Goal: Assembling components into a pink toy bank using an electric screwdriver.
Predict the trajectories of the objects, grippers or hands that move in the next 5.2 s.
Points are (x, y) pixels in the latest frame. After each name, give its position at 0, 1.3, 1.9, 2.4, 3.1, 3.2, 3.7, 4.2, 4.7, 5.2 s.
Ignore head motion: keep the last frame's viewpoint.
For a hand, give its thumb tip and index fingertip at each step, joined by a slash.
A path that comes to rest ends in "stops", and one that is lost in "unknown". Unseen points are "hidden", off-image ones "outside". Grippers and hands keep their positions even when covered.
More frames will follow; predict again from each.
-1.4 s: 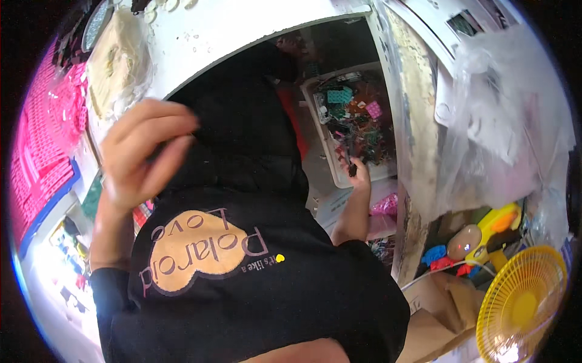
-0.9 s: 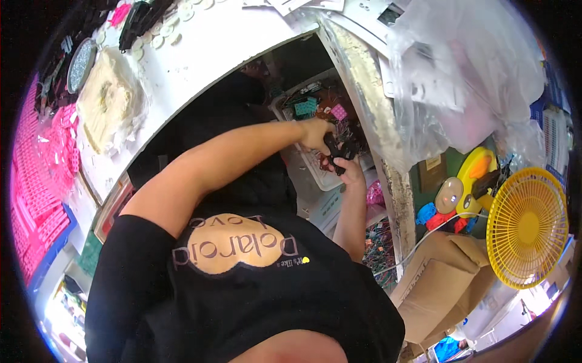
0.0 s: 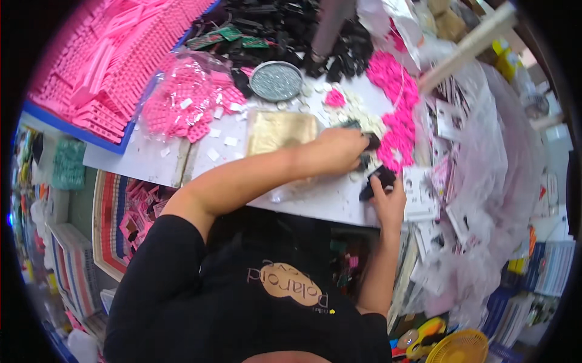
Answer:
bunch of black plastic parts: (377, 181) (357, 166) stops
bunch of black plastic parts: (368, 142) (351, 136) stops
left hand: (352, 159)/(355, 149) (165, 179)/(163, 172) (216, 185)/(216, 177) (287, 155)/(299, 154) (283, 174)/(285, 152) (287, 186)/(293, 161) (232, 140)/(231, 134) (205, 110)/(201, 105) (206, 133)/(207, 119) (89, 68)/(74, 68)
right hand: (373, 180)/(383, 177) (184, 196)/(181, 180) (385, 86)/(389, 79) (304, 165)/(305, 144) (302, 148)/(303, 145) (302, 149)/(301, 145) (328, 154)/(324, 144) (317, 156)/(314, 145) (360, 159)/(357, 152) (351, 157)/(350, 148)

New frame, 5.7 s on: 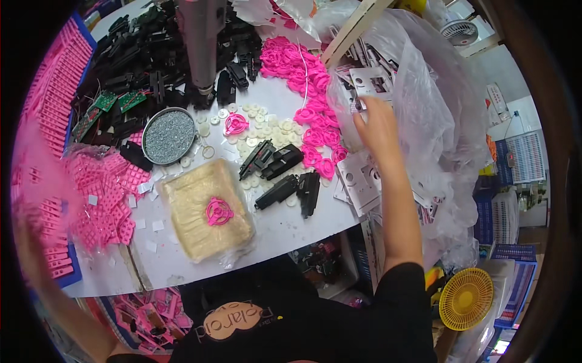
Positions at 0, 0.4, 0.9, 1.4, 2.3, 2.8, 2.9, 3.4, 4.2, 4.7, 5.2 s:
pink toy bank panel: (41, 177) (147, 192) (173, 200) (174, 206) (180, 217) (173, 223) (171, 220) (174, 203) (207, 208) (210, 206) (198, 204)
Hello Kitty printed card: hidden (397, 80) (178, 211) (166, 221) (179, 229) (173, 231) (172, 229) (174, 211) hidden hidden hidden
small white plastic disc: hidden hidden hidden hidden hidden hidden hidden hidden hidden (241, 137) (204, 206)
right hand: (357, 109)/(363, 97) (407, 90)/(413, 84) (221, 225)/(218, 186) (191, 235)/(186, 194) (198, 245)/(186, 208) (214, 249)/(197, 213) (214, 248)/(198, 214) (211, 235)/(201, 198) (238, 211)/(223, 180) (245, 139)/(251, 131) (219, 206)/(205, 197)

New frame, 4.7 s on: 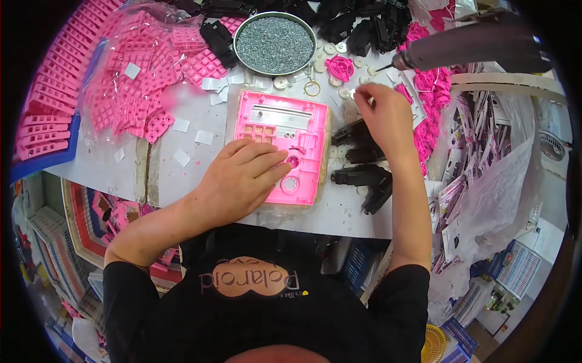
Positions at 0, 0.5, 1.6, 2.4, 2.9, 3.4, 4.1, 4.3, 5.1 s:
pink toy bank panel: (281, 148) (274, 142) (275, 147) (282, 146) (280, 147) (277, 143) (252, 157) stops
small white plastic disc: (355, 94) (290, 153) hidden hidden (286, 165) (286, 165) (286, 165) hidden hidden
gray electric screwdriver: (473, 45) (473, 45) (473, 45) (449, 185) (427, 181) (392, 157) (456, 37) stops
pink rubber keypad: hidden hidden hidden hidden hidden hidden (205, 77) (250, 149) hidden
left hand: (269, 185)/(287, 166) (285, 167)/(279, 163) (271, 39)/(263, 41) (288, 171)/(291, 167) (292, 175)/(287, 162) (277, 185)/(284, 177) (212, 80)/(211, 70) (231, 142)/(238, 129) outside
right hand: (355, 98)/(362, 94) (302, 160)/(294, 141) (304, 156)/(314, 145) (394, 185)/(390, 126) (339, 175)/(356, 137) (304, 166)/(313, 135) (343, 144)/(447, 110) (259, 141)/(255, 123) (245, 203)/(252, 135)

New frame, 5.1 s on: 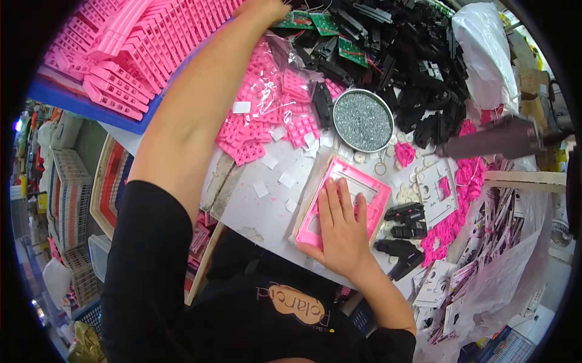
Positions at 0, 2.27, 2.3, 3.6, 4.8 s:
brown circuit board with wires: hidden (291, 171) (291, 171) (284, 168) (308, 251)
left hand: (285, 7)/(271, 6) (281, 165)/(304, 161) (280, 164)/(305, 161) (262, 154)/(295, 155) (295, 258)/(300, 250)
right hand: (300, 245)/(326, 192) (358, 182)/(356, 174) (357, 182)/(356, 174) (315, 211)/(321, 206) (338, 275)/(330, 244)

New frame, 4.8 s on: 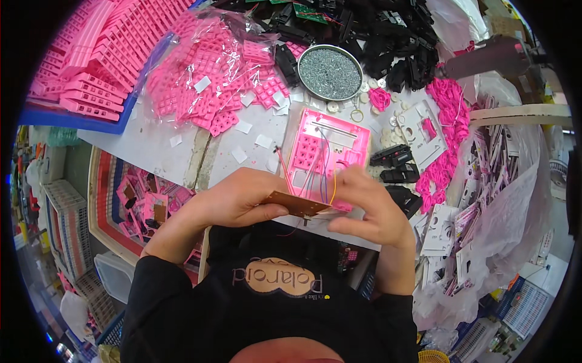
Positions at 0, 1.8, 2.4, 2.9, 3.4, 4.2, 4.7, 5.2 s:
gray electric screwdriver: (488, 58) (488, 58) (488, 58) (488, 58) (488, 58) (427, 167) (420, 167) (399, 146)
brown circuit board with wires: (296, 204) (316, 149) (314, 154) (313, 152) (321, 158) stops
left hand: (284, 214)/(288, 205) (294, 194)/(309, 171) (341, 81)/(339, 76) (335, 58)/(329, 52) (317, 161)/(315, 156) (316, 177)/(319, 170) (312, 174)/(316, 164) (309, 177)/(312, 170)
right hand: (332, 227)/(318, 194) (315, 187)/(317, 155) (313, 189)/(316, 158) (319, 181)/(317, 155) (458, 130)/(478, 105) (388, 204)/(395, 137) (374, 168)/(386, 131) (343, 139)/(352, 124)

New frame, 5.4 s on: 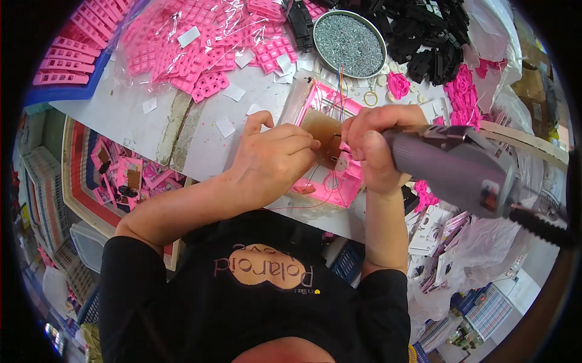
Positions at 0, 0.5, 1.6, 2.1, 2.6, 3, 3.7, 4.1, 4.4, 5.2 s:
gray electric screwdriver: (436, 163) (449, 208) (432, 139) (411, 135) (441, 102) (472, 188) (453, 212) (409, 203) (427, 195) (451, 240)
left hand: (308, 162)/(313, 156) (312, 161)/(315, 153) (296, 176)/(301, 150) (299, 182)/(303, 155) (298, 175)/(301, 154) (321, 146)/(323, 141) (318, 169)/(322, 153) (293, 180)/(298, 158) (303, 178)/(304, 155) (300, 182)/(307, 176)
right hand: (362, 134)/(375, 116) (407, 238)/(418, 166) (359, 105)/(366, 83) (313, 106)/(330, 97) (376, 71)/(376, 57) (448, 187)/(447, 119) (390, 202)/(403, 158) (322, 167)/(346, 160) (360, 172)/(366, 141) (420, 258)/(427, 207)

